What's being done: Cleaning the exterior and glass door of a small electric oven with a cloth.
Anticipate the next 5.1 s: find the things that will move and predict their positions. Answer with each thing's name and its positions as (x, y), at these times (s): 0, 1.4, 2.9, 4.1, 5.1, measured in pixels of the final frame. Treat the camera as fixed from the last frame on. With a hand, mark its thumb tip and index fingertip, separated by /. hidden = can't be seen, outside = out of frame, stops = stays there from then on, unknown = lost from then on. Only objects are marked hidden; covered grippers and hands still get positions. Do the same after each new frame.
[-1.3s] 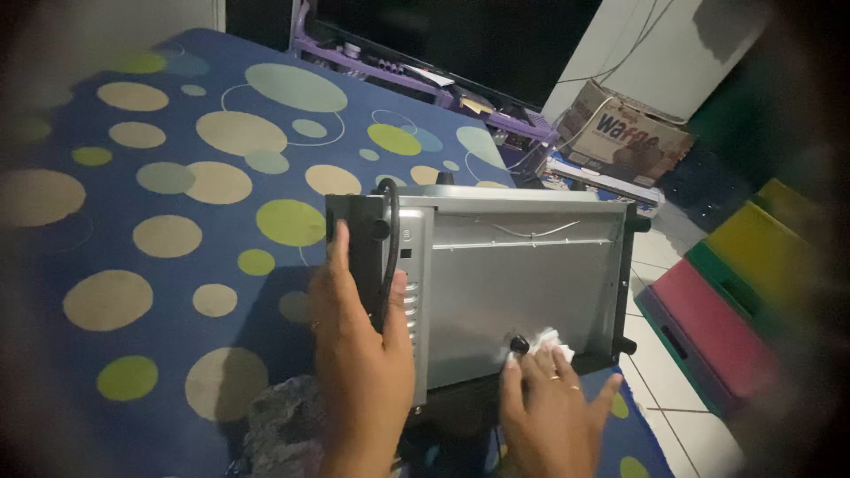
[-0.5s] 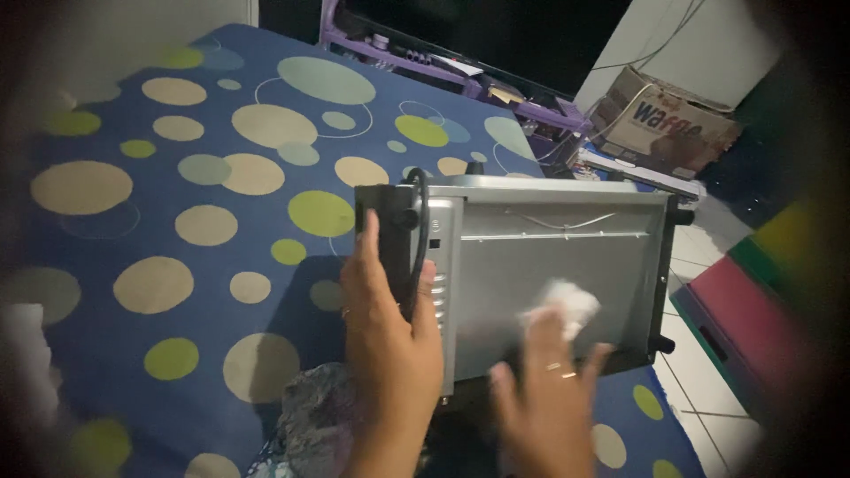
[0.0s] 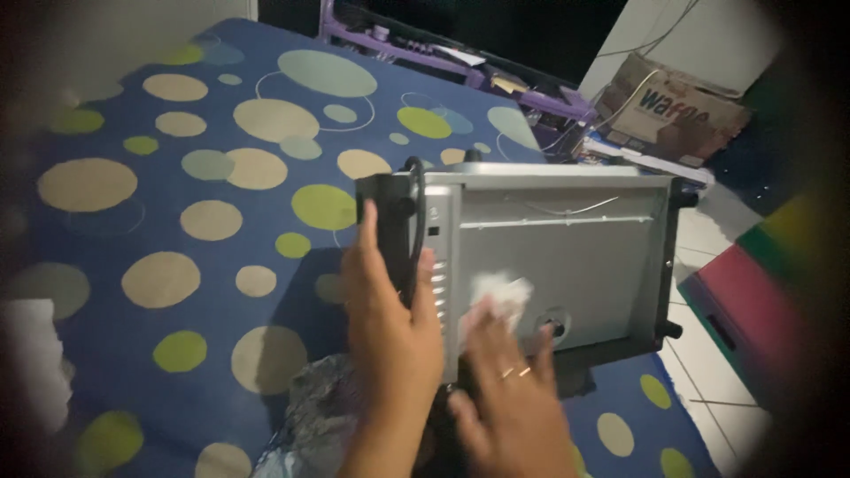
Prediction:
small black and silver electric oven: (521, 276) (534, 277) (540, 287) (531, 283) (545, 282)
small crumpled white wiping cloth: (498, 299) (487, 320) (512, 258) (495, 271) (493, 261)
left hand: (430, 254)/(362, 204) (432, 253)/(372, 201) (440, 258)/(379, 206) stops
right hand: (456, 401)/(479, 313) (460, 418)/(469, 357) (492, 336)/(494, 271) (461, 359)/(472, 292) (456, 341)/(471, 280)

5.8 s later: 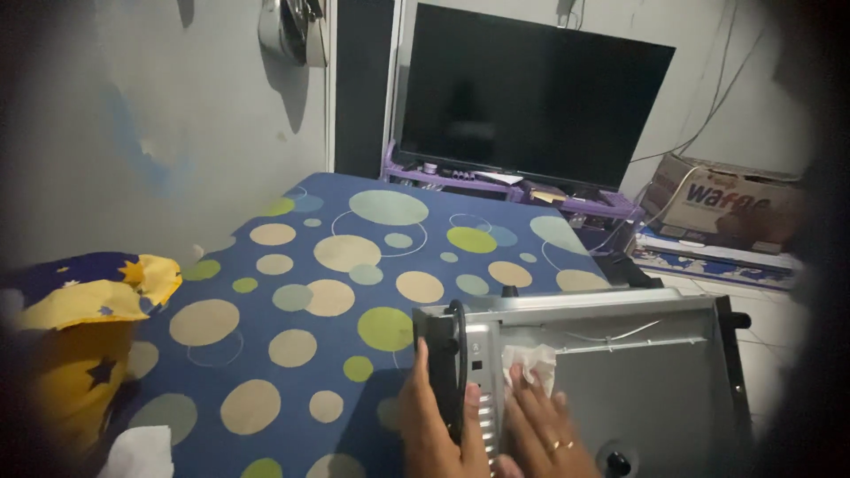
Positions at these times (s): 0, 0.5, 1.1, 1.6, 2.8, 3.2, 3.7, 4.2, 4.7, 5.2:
small black and silver electric oven: (582, 396) (578, 402) (574, 405) (576, 402) (578, 411) (583, 412) (582, 408) (578, 415) stops
small crumpled white wiping cloth: (530, 366) (528, 345) (535, 406) (536, 425) (517, 353) (523, 411) (527, 439) outside (523, 383) (542, 364)
right hand: (496, 454)/(508, 391) (510, 435)/(515, 372) (516, 475)/(514, 429) outside/(519, 447) (507, 461)/(498, 371) outside/(510, 434) outside/(520, 460) outside/(528, 463) (510, 477)/(515, 396) (516, 461)/(521, 391)

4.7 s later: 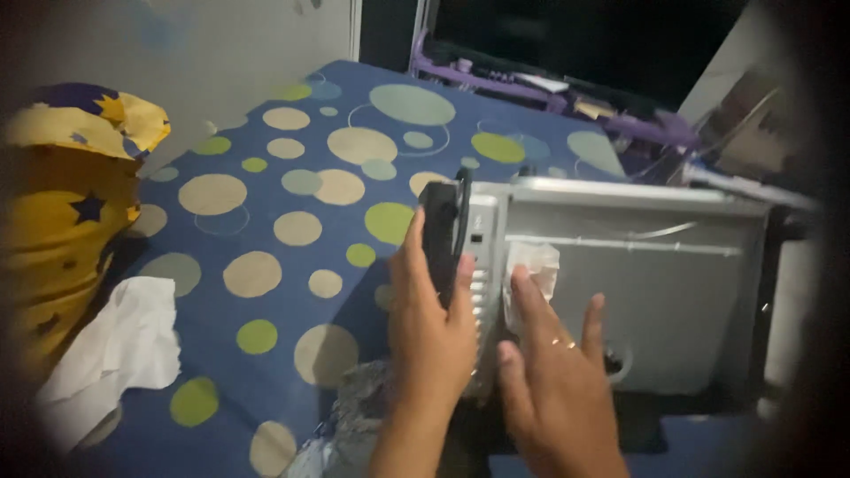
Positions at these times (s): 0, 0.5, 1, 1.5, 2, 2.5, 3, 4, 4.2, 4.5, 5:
small black and silver electric oven: (595, 303) (591, 303) (589, 295) (584, 289) (584, 290) (586, 289) (581, 289) (575, 290) stops
small crumpled white wiping cloth: (531, 272) (554, 261) (535, 260) (549, 220) (604, 228) (571, 259) (536, 315) (585, 270) (535, 326) (581, 286) (535, 287)
left hand: (470, 259)/(414, 211) (470, 263)/(419, 215) (473, 271)/(424, 226) (468, 266)/(422, 225) (477, 260)/(424, 214) (472, 257)/(423, 211) (471, 256)/(420, 208) (472, 256)/(417, 210) (471, 262)/(415, 216) (470, 277)/(415, 227) (505, 301)/(416, 225)
right hand: (503, 356)/(521, 283) (510, 348)/(527, 285) (487, 341)/(520, 280) (514, 297)/(534, 233) (552, 301)/(578, 237) (510, 332)/(551, 264) (490, 401)/(518, 333) (529, 341)/(552, 279) (502, 401)/(514, 346) (532, 344)/(558, 295) (502, 358)/(522, 306)

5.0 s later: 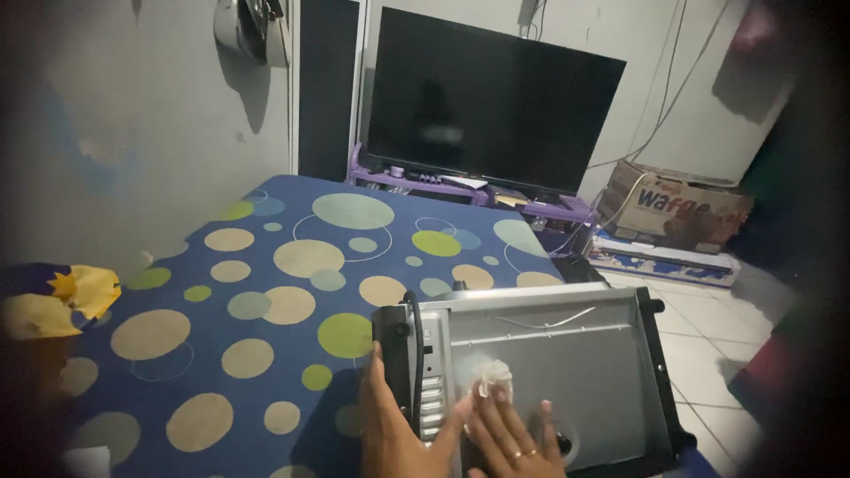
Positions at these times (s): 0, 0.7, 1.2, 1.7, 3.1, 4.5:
small black and silver electric oven: (525, 392) (519, 388) (522, 398) (524, 390) (544, 411) (561, 415)
small crumpled white wiping cloth: (490, 380) (475, 366) (534, 330) (517, 323) (586, 403) (506, 424)
left hand: (463, 406)/(370, 343) (460, 406)/(368, 336) (461, 408)/(368, 338) (460, 416)/(373, 344) (536, 468)/(440, 402) (432, 415)/(388, 346)
right hand: (471, 460)/(481, 403) (474, 449)/(477, 385) (505, 413)/(505, 349) (499, 394)/(505, 336) (585, 460)/(579, 424) (488, 466)/(485, 440)

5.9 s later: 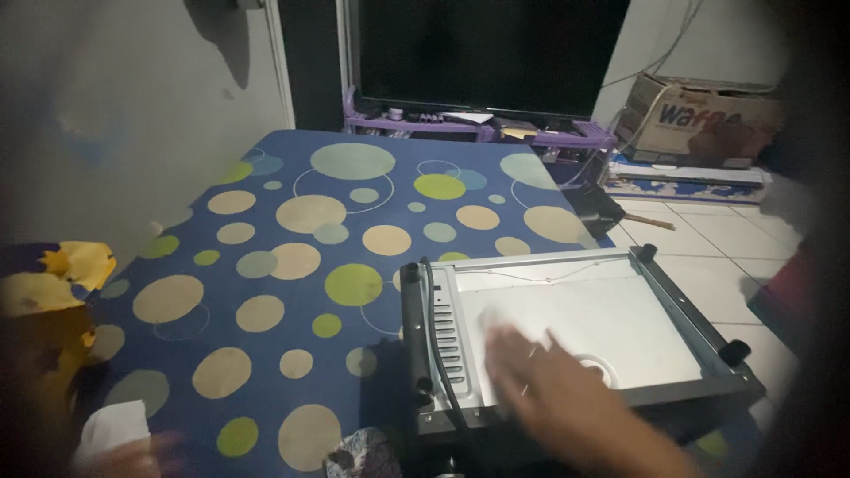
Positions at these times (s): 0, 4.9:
small crumpled white wiping cloth: (501, 329) (523, 306)
right hand: (511, 374)/(500, 337) (498, 362)/(508, 316)

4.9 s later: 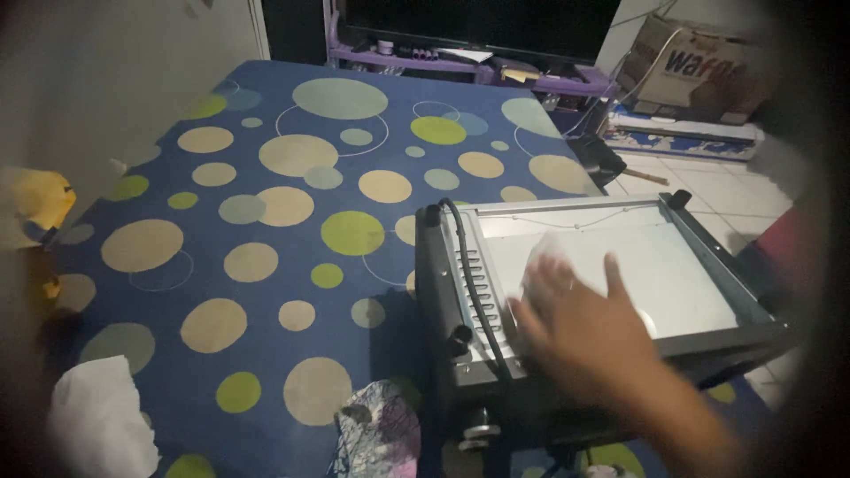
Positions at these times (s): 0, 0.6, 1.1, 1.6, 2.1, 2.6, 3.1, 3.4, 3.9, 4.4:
small crumpled white wiping cloth: (547, 255) (565, 231) (537, 237) (595, 250) (599, 270) (555, 278) (588, 261) (553, 335) (601, 319) (666, 307)
right hand: (520, 313)/(528, 265) (557, 298)/(527, 261) (523, 286)/(523, 250) (591, 293)/(580, 267) (601, 304)/(589, 280) (564, 327)/(560, 307) (599, 291)/(590, 253) (599, 380)/(573, 332) (575, 376)/(602, 316) (592, 366)/(657, 313)

